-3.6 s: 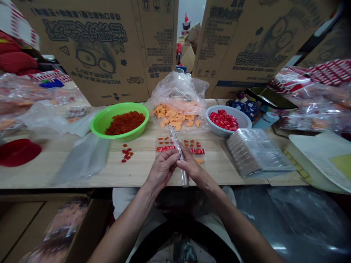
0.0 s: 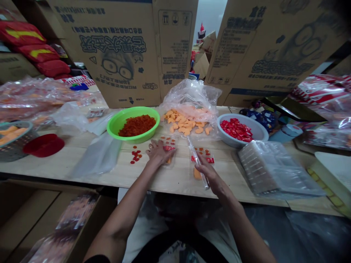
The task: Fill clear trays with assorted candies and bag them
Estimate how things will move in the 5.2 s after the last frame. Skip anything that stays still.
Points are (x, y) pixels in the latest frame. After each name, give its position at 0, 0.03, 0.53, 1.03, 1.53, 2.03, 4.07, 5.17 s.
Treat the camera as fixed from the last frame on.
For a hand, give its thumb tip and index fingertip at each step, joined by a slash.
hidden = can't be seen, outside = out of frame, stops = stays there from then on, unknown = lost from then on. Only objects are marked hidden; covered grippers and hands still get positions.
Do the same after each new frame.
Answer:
clear plastic tray lid: (197, 161) (197, 161) (196, 161) (202, 162) (190, 155) (186, 155) (196, 161) (209, 157)
left hand: (175, 149)/(160, 140) (175, 148)/(160, 139) (175, 149)/(163, 142) (177, 145)/(173, 136) (157, 145)/(151, 141) (155, 160)/(153, 155) (200, 158)/(198, 157) (214, 158)/(210, 157)
right hand: (195, 163)/(193, 149) (195, 162)/(191, 149) (196, 162)/(190, 150) (201, 165)/(195, 152) (199, 150)/(189, 149) (197, 151)/(185, 152) (198, 161)/(192, 156) (213, 161)/(205, 164)

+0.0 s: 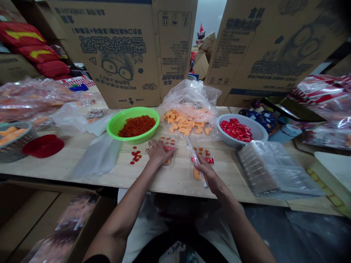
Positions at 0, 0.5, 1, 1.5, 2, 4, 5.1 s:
clear plastic tray lid: (197, 161) (196, 161) (202, 162) (190, 155) (186, 155) (196, 161) (209, 157)
left hand: (175, 148)/(160, 139) (175, 149)/(163, 142) (177, 145)/(173, 136) (157, 146)/(151, 141) (155, 160)/(153, 155) (200, 158)/(198, 157) (214, 158)/(210, 157)
right hand: (195, 162)/(191, 149) (196, 162)/(190, 150) (201, 165)/(195, 152) (199, 150)/(189, 149) (197, 151)/(185, 152) (198, 161)/(192, 156) (212, 161)/(205, 164)

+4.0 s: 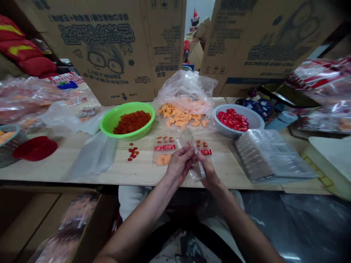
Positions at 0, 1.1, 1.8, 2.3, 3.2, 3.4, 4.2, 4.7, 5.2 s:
clear tray filled with candies: (203, 153) (203, 153) (203, 153) (203, 153) (197, 153) (201, 159) stops
clear plastic tray lid: (192, 154) (225, 150) (277, 128) (206, 155) (200, 152) (202, 158) stops
left hand: (196, 150)/(194, 150) (210, 150)/(206, 149) (202, 137)/(200, 134) (194, 151)/(191, 151) (194, 137)/(193, 136) (193, 139)/(192, 139) (159, 150)/(161, 142) (154, 154)/(149, 147) (155, 155)/(151, 151)
right hand: (194, 154)/(188, 150) (208, 153)/(202, 157) unknown

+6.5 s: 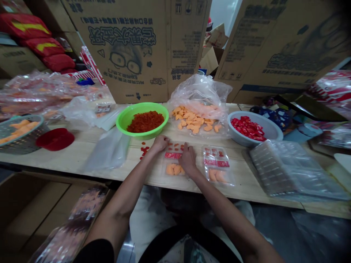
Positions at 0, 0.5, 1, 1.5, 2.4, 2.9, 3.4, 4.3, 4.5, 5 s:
clear tray filled with candies: (175, 159) (173, 160) (173, 159) (174, 161) (173, 151) (174, 156) (182, 160) (184, 164) (187, 164) (216, 157)
clear plastic tray lid: (175, 158) (173, 159) (173, 158) (174, 160) (173, 150) (174, 155) (182, 159) (184, 164) (187, 163) (215, 156)
small clear plastic bag: hidden hidden hidden hidden hidden hidden (108, 151) (110, 150) (103, 154) (175, 166)
left hand: (168, 140)/(168, 144) (169, 143)/(167, 145) (164, 144)/(166, 141) (177, 172)/(178, 154) (182, 170)/(178, 153) (178, 176)/(177, 158) (120, 158)/(122, 154) (101, 159)/(101, 161) (97, 157)/(102, 158) (178, 181)/(187, 173)

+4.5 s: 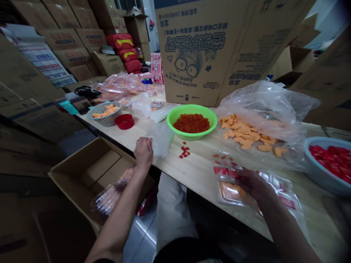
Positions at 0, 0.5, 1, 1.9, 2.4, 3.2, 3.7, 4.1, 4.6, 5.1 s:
clear tray filled with candies: (230, 178) (274, 184) (234, 224) (219, 235) (233, 209) (219, 178) (219, 164) (215, 158) stops
clear plastic tray lid: (230, 177) (274, 183) (234, 223) (218, 234) (233, 208) (220, 178) (219, 164) (215, 157) stops
small clear plastic bag: (158, 140) (218, 175) (204, 158) (227, 171) (231, 170) (224, 173) (221, 163) (216, 156) stops
small clear plastic bag: hidden hidden hidden hidden hidden hidden hidden hidden (159, 138) (196, 157)
left hand: (152, 141)/(153, 143) (217, 192)/(229, 188) (202, 171)/(204, 171) (208, 171)/(223, 167) (210, 176)/(233, 175) (223, 211)/(224, 186) (208, 183)/(213, 182) (213, 188)/(218, 184) (154, 144)/(151, 145) (207, 172)/(202, 173)
right hand: (235, 173)/(237, 169) (287, 181)/(287, 177) (247, 206)/(239, 196) (233, 214)/(227, 211) (249, 201)/(248, 198) (231, 176)/(233, 170) (221, 194)/(210, 185) (228, 195)/(215, 185) (242, 192)/(234, 186) (212, 180)/(205, 169)

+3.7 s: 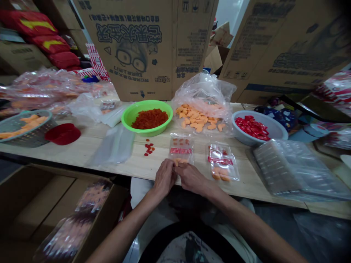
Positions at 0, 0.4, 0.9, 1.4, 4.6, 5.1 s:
clear tray filled with candies: (180, 153) (177, 148) stops
clear tray filled with candies: (222, 163) (222, 163) (222, 163) (222, 163) (215, 162) (215, 161)
clear plastic tray lid: (180, 152) (177, 147) stops
clear plastic tray lid: (222, 162) (222, 162) (222, 162) (222, 162) (214, 161) (213, 160)
small clear plastic bag: hidden hidden (117, 144) (156, 153) hidden (197, 150)
left hand: (172, 173)/(176, 170) (178, 175)/(182, 170) (111, 153)/(109, 156) (167, 164)/(164, 166) unknown
right hand: (184, 177)/(175, 174) (190, 176)/(180, 172) (197, 170)/(192, 167) (172, 169)/(165, 161) (230, 170)/(226, 158) (218, 170)/(219, 155)

